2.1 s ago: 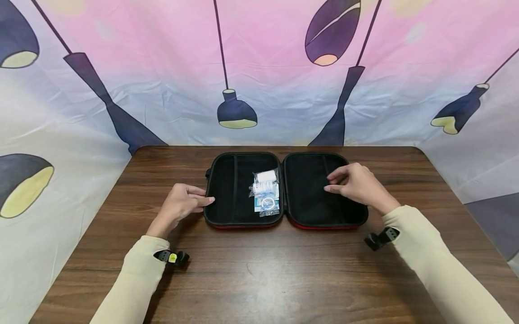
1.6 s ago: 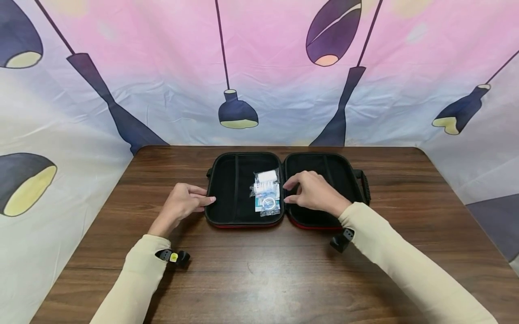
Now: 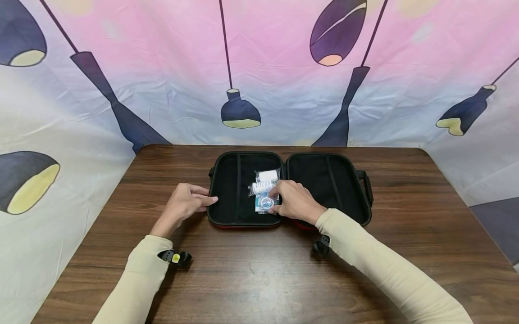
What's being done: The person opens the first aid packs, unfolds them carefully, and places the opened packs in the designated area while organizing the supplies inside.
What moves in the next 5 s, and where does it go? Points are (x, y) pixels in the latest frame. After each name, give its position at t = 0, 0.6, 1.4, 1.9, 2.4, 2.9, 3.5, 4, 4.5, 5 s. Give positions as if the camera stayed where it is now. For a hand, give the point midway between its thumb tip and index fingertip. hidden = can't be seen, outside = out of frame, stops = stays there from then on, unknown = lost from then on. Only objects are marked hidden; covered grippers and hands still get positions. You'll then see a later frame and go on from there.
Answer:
tape roll in clear wrapper: (267, 203) (272, 196) (322, 181) (338, 174) (342, 170) (338, 170) (335, 171) (332, 172) (329, 177) (325, 175)
right hand: (261, 205) (267, 197) (318, 184) (335, 177) (338, 172) (334, 171) (330, 173) (327, 174) stops

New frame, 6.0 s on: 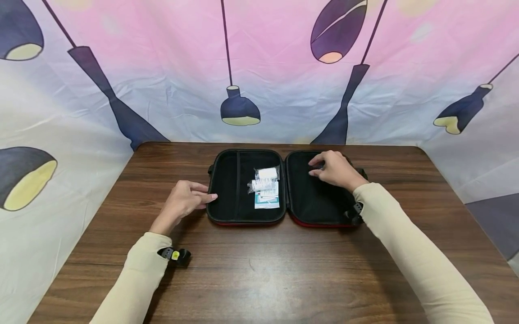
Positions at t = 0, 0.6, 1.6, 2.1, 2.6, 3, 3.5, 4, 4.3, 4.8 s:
wrapped bandage roll with printed label: (262, 184) (262, 184) (262, 185) (273, 176) (307, 170) (329, 172) (347, 174) (346, 178) (343, 179) (339, 180)
right hand: (304, 169) (270, 176) (261, 184) (274, 175) (308, 171) (331, 173) (351, 175) (348, 177) (344, 178) (339, 179)

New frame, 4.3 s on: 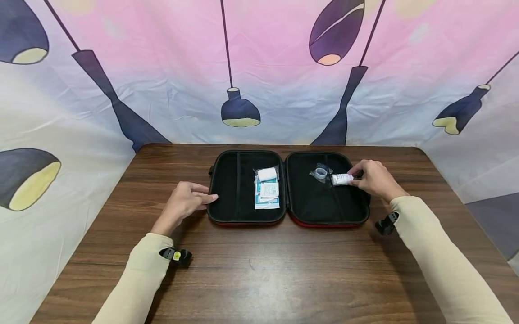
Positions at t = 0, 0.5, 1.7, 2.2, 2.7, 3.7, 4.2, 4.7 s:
wrapped bandage roll with printed label: (342, 179) (339, 180) (329, 179) (321, 179) stops
right hand: (344, 178) (339, 180) (335, 179) (330, 180) (330, 170) (272, 168) (263, 172) (265, 170)

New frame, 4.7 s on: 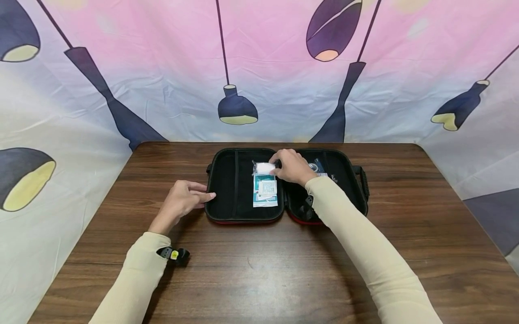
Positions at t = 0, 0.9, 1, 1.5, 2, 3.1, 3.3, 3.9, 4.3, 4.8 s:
wrapped white gauze roll: (265, 168) (311, 168) (318, 170) (346, 179) (348, 185) (335, 187) (336, 187) (329, 187) (323, 187) (323, 187)
right hand: (263, 168) (310, 169) (318, 171) (346, 180) (348, 186) (335, 188) (341, 184) (335, 186) (329, 185) (336, 182)

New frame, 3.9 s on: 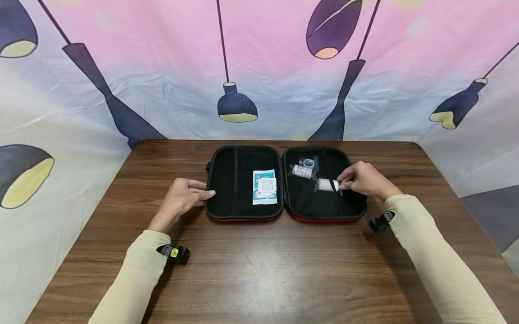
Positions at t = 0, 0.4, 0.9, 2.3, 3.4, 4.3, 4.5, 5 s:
small white square wipe packet: (267, 185) (267, 185) (267, 185) (267, 185) (269, 185) (256, 170) (247, 166) (225, 163)
left hand: (203, 190) (203, 190) (203, 189) (249, 178) (256, 183) (240, 165) (232, 161) (209, 157)
right hand: (334, 184) (328, 183) (335, 180) (351, 183) stops

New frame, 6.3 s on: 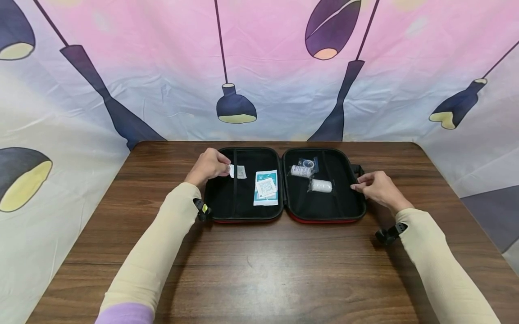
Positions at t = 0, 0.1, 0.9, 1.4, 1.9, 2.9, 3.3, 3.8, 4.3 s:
small white square wipe packet: (266, 187) (266, 187) (266, 187) (266, 187) (267, 187) (260, 180) (242, 176) (223, 177) (227, 181)
left hand: (222, 166) (224, 166) (228, 169) (245, 183) (252, 188) (244, 178) (228, 169) (207, 170) (214, 174)

